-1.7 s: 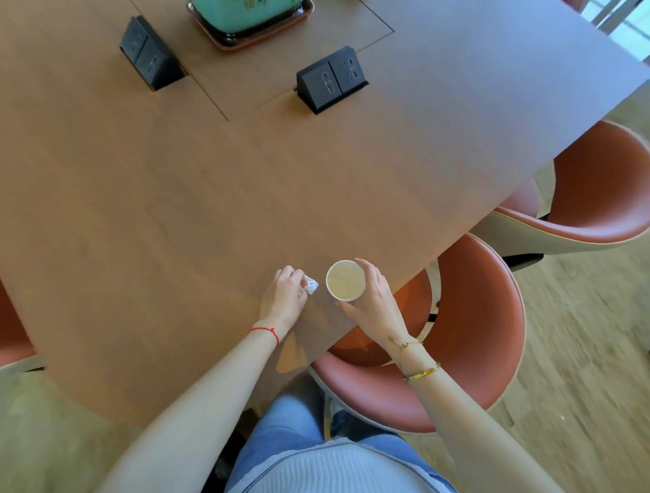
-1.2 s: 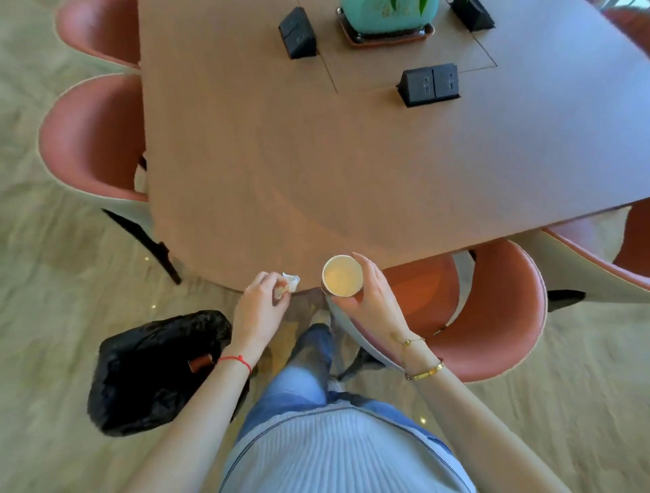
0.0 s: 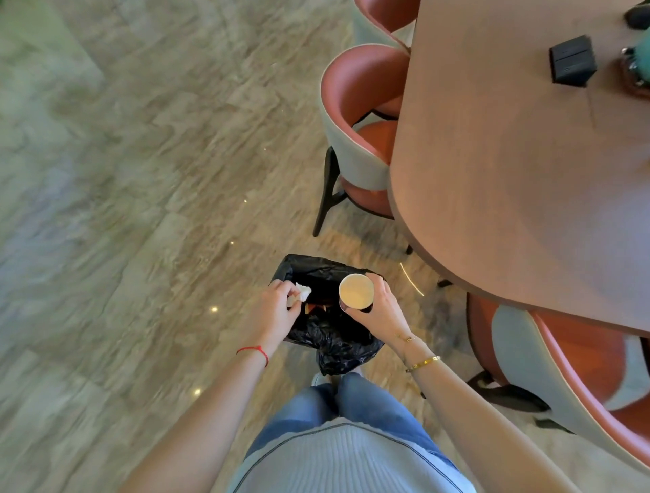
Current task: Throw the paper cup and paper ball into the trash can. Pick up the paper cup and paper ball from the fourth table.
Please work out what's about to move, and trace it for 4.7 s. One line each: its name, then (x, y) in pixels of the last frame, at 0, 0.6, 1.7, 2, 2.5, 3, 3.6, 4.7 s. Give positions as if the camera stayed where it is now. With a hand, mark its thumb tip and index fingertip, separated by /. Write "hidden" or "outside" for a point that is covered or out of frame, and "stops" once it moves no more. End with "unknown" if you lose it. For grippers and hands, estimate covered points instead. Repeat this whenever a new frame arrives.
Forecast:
red paper cup: (356, 292) (347, 311) hidden hidden hidden hidden hidden hidden
left hand: (298, 303)/(298, 300) (322, 276)/(324, 265) (441, 458)/(467, 452) outside outside unknown
right hand: (344, 308)/(365, 276) (382, 280)/(390, 259) outside outside outside unknown

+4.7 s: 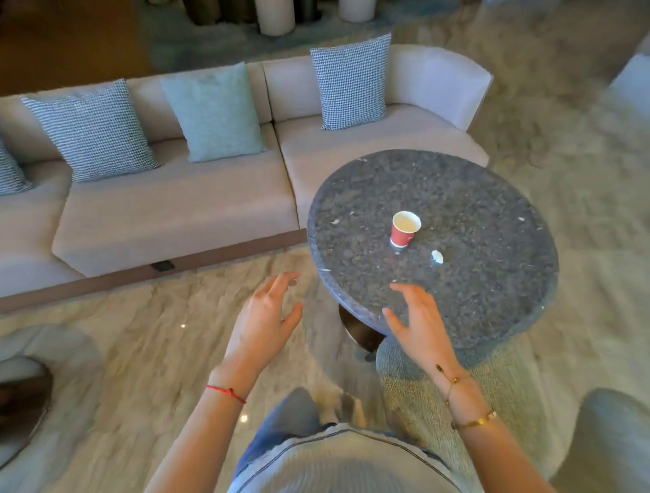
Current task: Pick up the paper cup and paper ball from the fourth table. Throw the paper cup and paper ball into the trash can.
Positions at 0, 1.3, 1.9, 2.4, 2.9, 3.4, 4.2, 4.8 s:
red paper cup: (404, 229) (407, 227) (412, 229) (398, 227) (362, 239) (367, 315) outside hidden
white crumpled paper ball: (437, 257) (431, 253) (447, 252) (454, 258) (417, 296) (390, 429) outside hidden
left hand: (300, 304)/(298, 274) (400, 234)/(409, 203) (410, 233)/(414, 207) (399, 236)/(401, 205) (357, 251)/(372, 217) (350, 328)/(386, 298) outside unknown
right hand: (385, 308)/(391, 285) (432, 258)/(433, 250) (449, 256)/(447, 249) (451, 258)/(452, 253) (414, 292)/(420, 289) (387, 422)/(401, 421) outside unknown

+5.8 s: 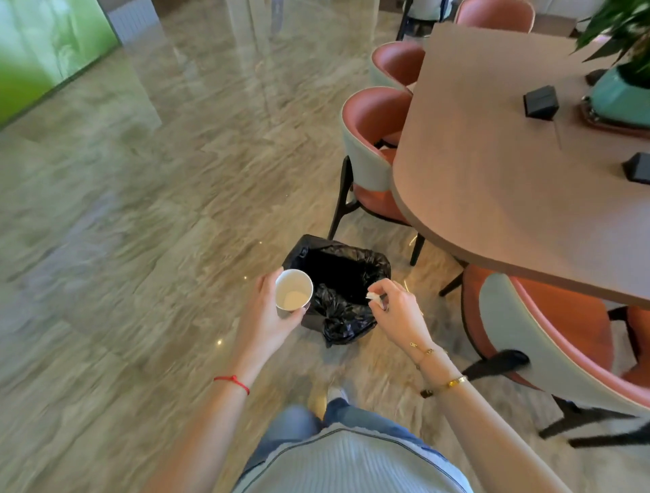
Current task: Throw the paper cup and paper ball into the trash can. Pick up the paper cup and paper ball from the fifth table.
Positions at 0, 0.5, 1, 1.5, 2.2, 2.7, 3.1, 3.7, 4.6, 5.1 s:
red paper cup: (294, 292) (314, 222) hidden hidden hidden hidden hidden hidden hidden hidden
white crumpled paper ball: (374, 298) (356, 236) hidden hidden hidden hidden hidden hidden hidden hidden
left hand: (303, 309)/(284, 271) (319, 236)/(310, 209) (315, 205)/(322, 192) (350, 204)/(362, 197) (509, 377)/(542, 377) outside outside unknown
right hand: (374, 298)/(369, 292) (356, 236)/(357, 229) (361, 222)/(370, 215) (392, 252)/(408, 242) outside outside outside unknown

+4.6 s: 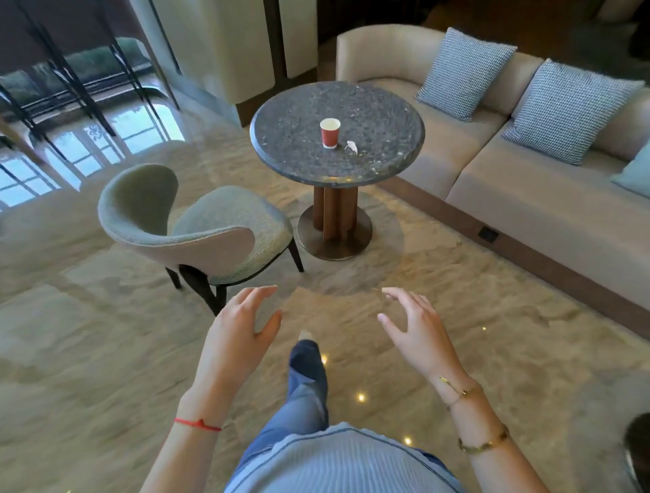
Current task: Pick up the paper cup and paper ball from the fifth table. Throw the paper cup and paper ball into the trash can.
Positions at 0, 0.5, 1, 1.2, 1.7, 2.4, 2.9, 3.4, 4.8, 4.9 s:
red paper cup: (330, 132) (330, 132) (330, 132) (330, 132) (330, 132) (322, 117) (300, 146) (279, 261) hidden hidden
white crumpled paper ball: (352, 147) (352, 147) (352, 147) (352, 147) (351, 145) (352, 125) (336, 123) (284, 196) hidden hidden
left hand: (279, 315)/(275, 289) (302, 150)/(299, 133) (327, 113)/(316, 96) (333, 115)/(319, 97) (333, 129)/(315, 112) (330, 113)/(314, 101) (317, 141)/(289, 129) (304, 239)/(263, 253) unknown
right hand: (379, 314)/(380, 290) (368, 164)/(371, 150) (367, 119)/(367, 111) (362, 123)/(359, 115) (351, 144)/(346, 138) (351, 124)/(350, 120) (336, 121)/(334, 118) (283, 195)/(282, 195) unknown

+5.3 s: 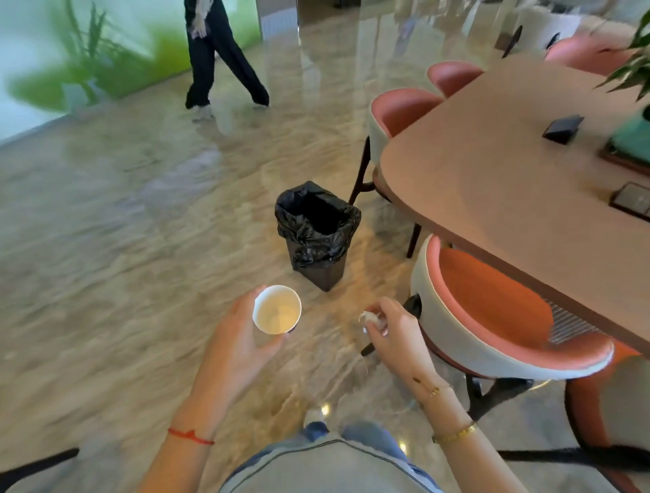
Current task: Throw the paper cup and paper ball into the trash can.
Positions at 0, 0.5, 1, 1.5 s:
red paper cup: (277, 310) (293, 184) (308, 148) (310, 155)
white crumpled paper ball: (371, 320) (354, 204) (342, 159) (330, 169)
left hand: (289, 335)/(266, 286) (303, 197)/(288, 169) (315, 155)/(300, 139) (316, 159)/(300, 147)
right hand: (368, 320)/(366, 316) (353, 201)/(350, 199) (342, 156)/(341, 156) (339, 163)/(339, 161)

